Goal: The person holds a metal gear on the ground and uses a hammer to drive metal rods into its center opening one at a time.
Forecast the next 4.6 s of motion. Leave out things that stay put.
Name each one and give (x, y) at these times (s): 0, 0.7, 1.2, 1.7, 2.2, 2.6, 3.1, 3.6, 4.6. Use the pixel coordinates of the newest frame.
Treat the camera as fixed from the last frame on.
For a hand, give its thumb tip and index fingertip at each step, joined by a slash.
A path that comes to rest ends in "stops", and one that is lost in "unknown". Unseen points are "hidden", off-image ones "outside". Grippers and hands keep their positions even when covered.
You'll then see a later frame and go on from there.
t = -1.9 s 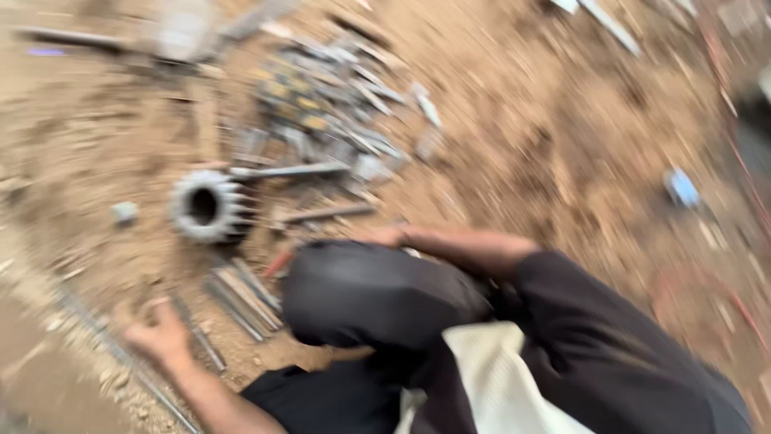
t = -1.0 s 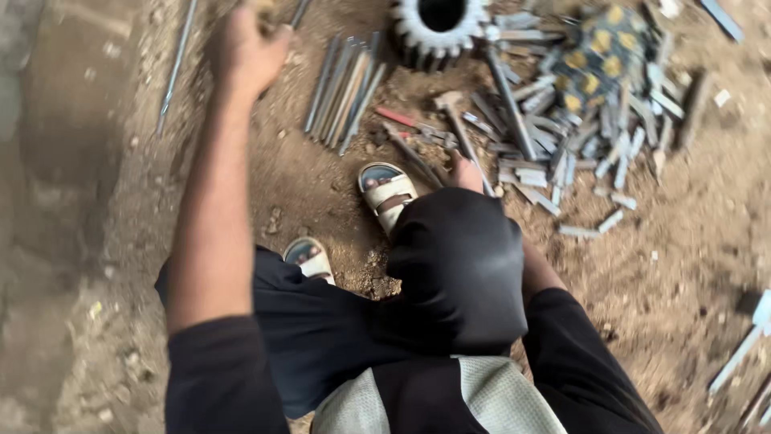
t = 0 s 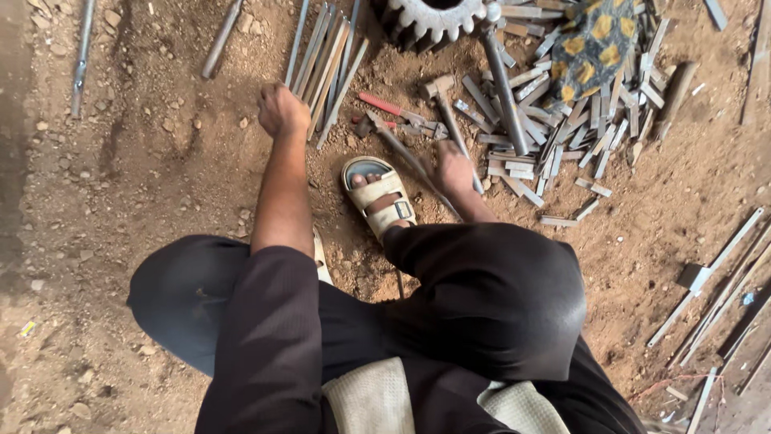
small dark-headed hammer: (412, 163) (532, 196) (589, 219) stops
ball-peen hammer with steel handle: (455, 133) (455, 133) (457, 128) (457, 125) (526, 24) (507, 61) (475, 52) (484, 59) (492, 75)
blue-grey metal rod: (294, 46) (299, 45) (415, 6) outside outside (456, 2) outside (450, 17) (534, 123)
left hand: (295, 106)/(280, 94) (282, 92)/(272, 86) (386, 54)/(387, 54) (426, 43)/(425, 52) (426, 47)/(429, 73) (431, 46)/(427, 70) (415, 53)/(393, 53) (423, 52)/(399, 48) outside
right hand: (426, 156)/(440, 152) (514, 209)/(523, 208) (470, 162)/(479, 164) (470, 154)/(475, 162) (502, 79)/(491, 80) (494, 107)/(487, 112) (479, 91)/(476, 97) (490, 97)/(490, 112) (493, 112)/(488, 120)

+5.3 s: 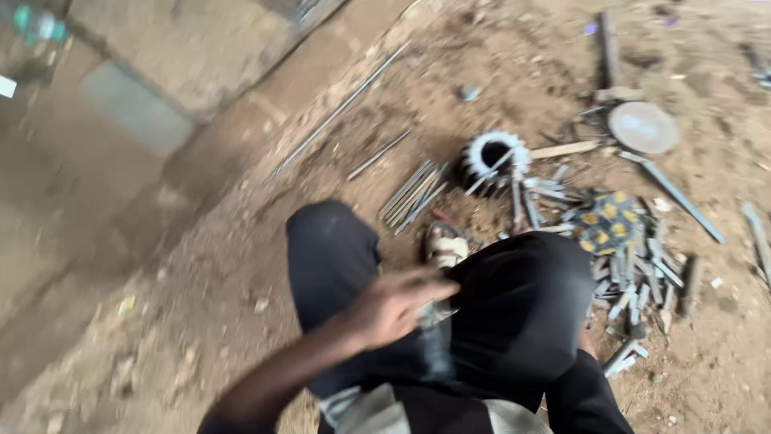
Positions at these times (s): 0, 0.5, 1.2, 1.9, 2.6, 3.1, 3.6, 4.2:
ball-peen hammer with steel handle: (517, 205) (469, 180) (465, 188) (474, 188) (471, 193) (469, 195) (475, 164) (462, 197)
blue-grey metal rod: (492, 171) (492, 171) (492, 171) (492, 171) (492, 171) (450, 161) (433, 160) (436, 162)
left hand: (420, 304)/(450, 287) (357, 367)/(362, 360) (406, 390)/(421, 383) (550, 346)/(560, 344) (549, 174)/(544, 164) (437, 177)/(427, 178) (425, 184)/(427, 192) (425, 179)/(430, 190)
right hand: (440, 211)/(442, 218) (470, 202)/(467, 211) (469, 202)/(470, 212) (467, 200)/(467, 209) (469, 214)/(469, 223) (474, 214)/(470, 225) (477, 194)/(469, 199) (465, 215)/(464, 225)

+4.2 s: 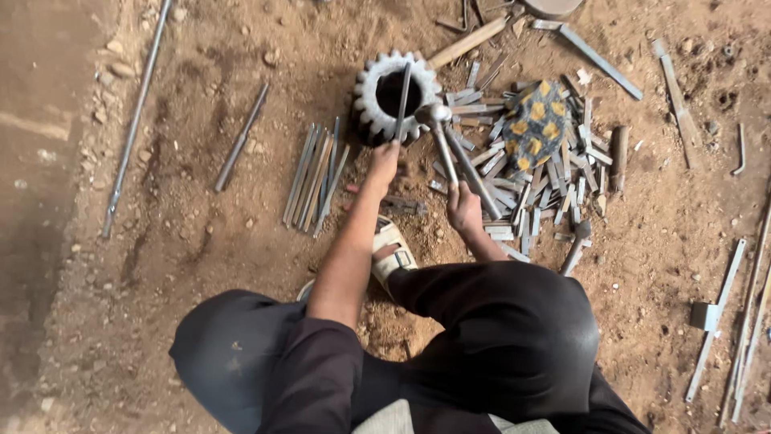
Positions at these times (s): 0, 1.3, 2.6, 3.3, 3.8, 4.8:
ball-peen hammer with steel handle: (446, 157) (452, 120) (438, 126) (450, 160) (449, 163) (488, 102)
blue-grey metal rod: (402, 104) (399, 112) (403, 119) (414, 104) (413, 99) (415, 122)
left hand: (394, 139)/(403, 151) (393, 141)/(397, 153) (399, 150)/(403, 166) (408, 116)/(422, 129) (405, 101)/(425, 114) (410, 160)/(408, 169)
right hand: (453, 183)/(452, 191) (460, 156)/(452, 166) (464, 159)/(457, 174) (460, 190)/(454, 202) (458, 190)/(454, 203) (487, 148)/(480, 158)

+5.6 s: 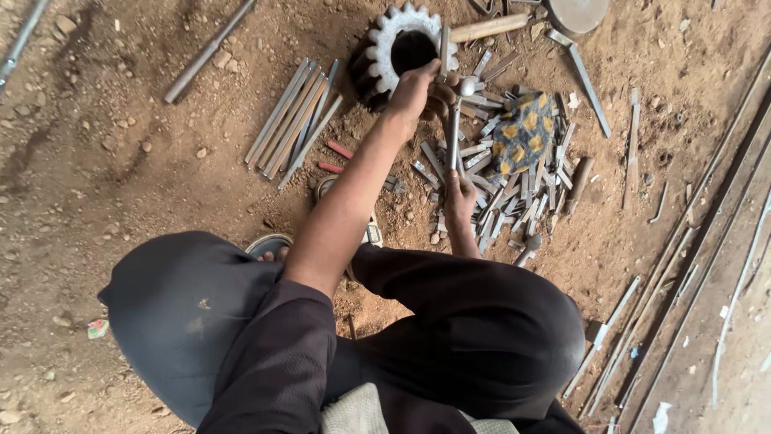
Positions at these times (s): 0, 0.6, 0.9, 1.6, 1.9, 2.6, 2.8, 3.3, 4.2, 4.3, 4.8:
ball-peen hammer with steel handle: (454, 135) (456, 139) (475, 129) (440, 140) (445, 128) (472, 94) (456, 100) (448, 128) stops
blue-grey metal rod: (443, 58) (444, 61) (418, 68) (417, 67) (422, 59) (411, 76) (409, 72) (324, 14) outside stops
brownish-grey metal rod: hidden hidden hidden hidden hidden hidden hidden hidden (290, 78) (306, 49) (420, 62)
left hand: (434, 65)/(453, 85) (436, 81)/(442, 105) (402, 107)/(400, 125) (391, 100)/(385, 116) (391, 96)/(392, 117) (388, 109)/(378, 119) (388, 104)/(381, 113) (317, 57)/(303, 47) (295, 119)/(279, 113) (306, 101)/(297, 97) (391, 82)/(376, 91)
right hand: (451, 173)/(443, 180) (454, 179)/(445, 186) (474, 167)/(461, 171) (444, 173)/(438, 174) (449, 168)/(438, 174) (473, 134)/(461, 141) (461, 149)/(453, 152) (450, 164)/(443, 170) (446, 168)/(436, 174) stops

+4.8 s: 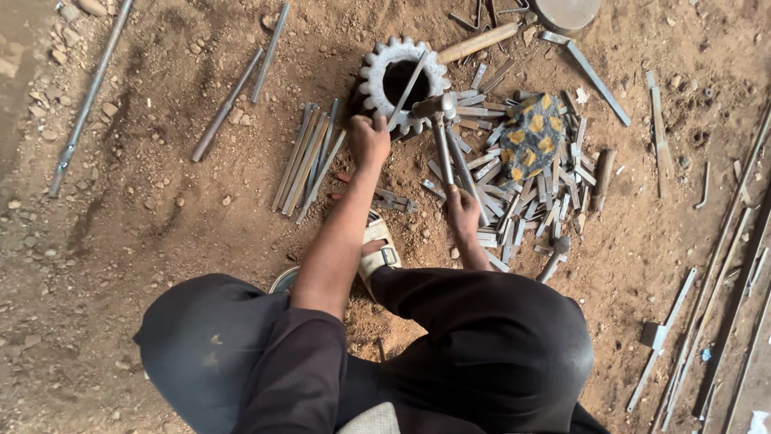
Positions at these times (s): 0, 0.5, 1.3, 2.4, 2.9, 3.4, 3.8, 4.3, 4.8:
ball-peen hammer with steel handle: (443, 153) (458, 121) (444, 151) (443, 157) (443, 160) (442, 158) (443, 158) (561, 118) (459, 148)
brownish-grey metal rod: (407, 92) (403, 85) (412, 72) (410, 101) (421, 80) (414, 74) (416, 75) (416, 93) (404, 89)
left hand: (382, 114)/(370, 124) (386, 122)/(386, 137) (403, 73)/(423, 93) (397, 125)/(410, 142) (413, 83)/(433, 103) (407, 79)/(431, 96) (410, 85)/(431, 101) (404, 138)/(407, 150) (413, 131)/(411, 147)
right hand: (454, 187)/(445, 196) (467, 167)/(464, 161) (450, 188)/(441, 194) (446, 193)/(441, 205) (444, 195)/(439, 207) (443, 194)/(437, 206) (446, 192)/(439, 206) (503, 150)/(481, 157) (463, 190)/(452, 202)

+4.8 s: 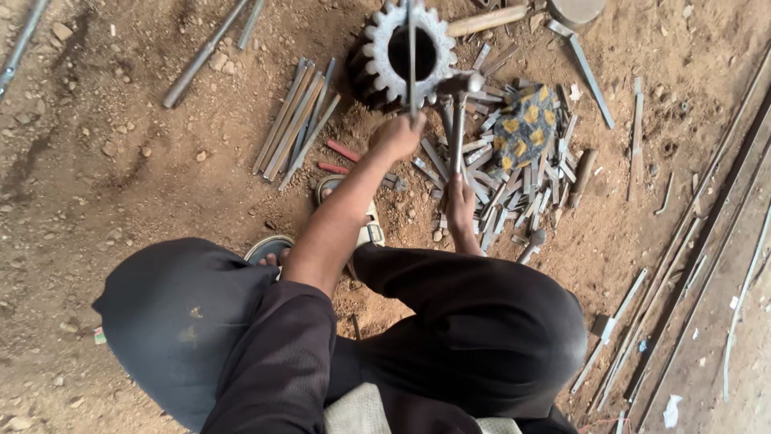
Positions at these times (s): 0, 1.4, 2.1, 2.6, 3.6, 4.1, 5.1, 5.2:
ball-peen hammer with steel handle: (458, 133) (472, 95) (441, 136) (524, 107) (442, 129) (441, 130) (455, 128) (452, 131)
brownish-grey metal rod: (412, 60) (410, 60) (431, 39) (419, 69) (433, 41) (429, 43) (385, 34) (351, 20)
left hand: (415, 107)/(409, 124) (394, 100)/(390, 113) (423, 46)/(446, 66) (403, 118)/(405, 138) (428, 49)/(444, 73) (421, 50)/(444, 63) (371, 84)/(366, 95) (347, 65)/(338, 72)
right hand: (457, 176)/(444, 187) (461, 144)/(449, 157) (441, 169)/(436, 184) (498, 151)/(475, 146) (444, 163)/(432, 177) (442, 164)/(430, 178) (453, 159)/(447, 169) (449, 165)/(443, 176)

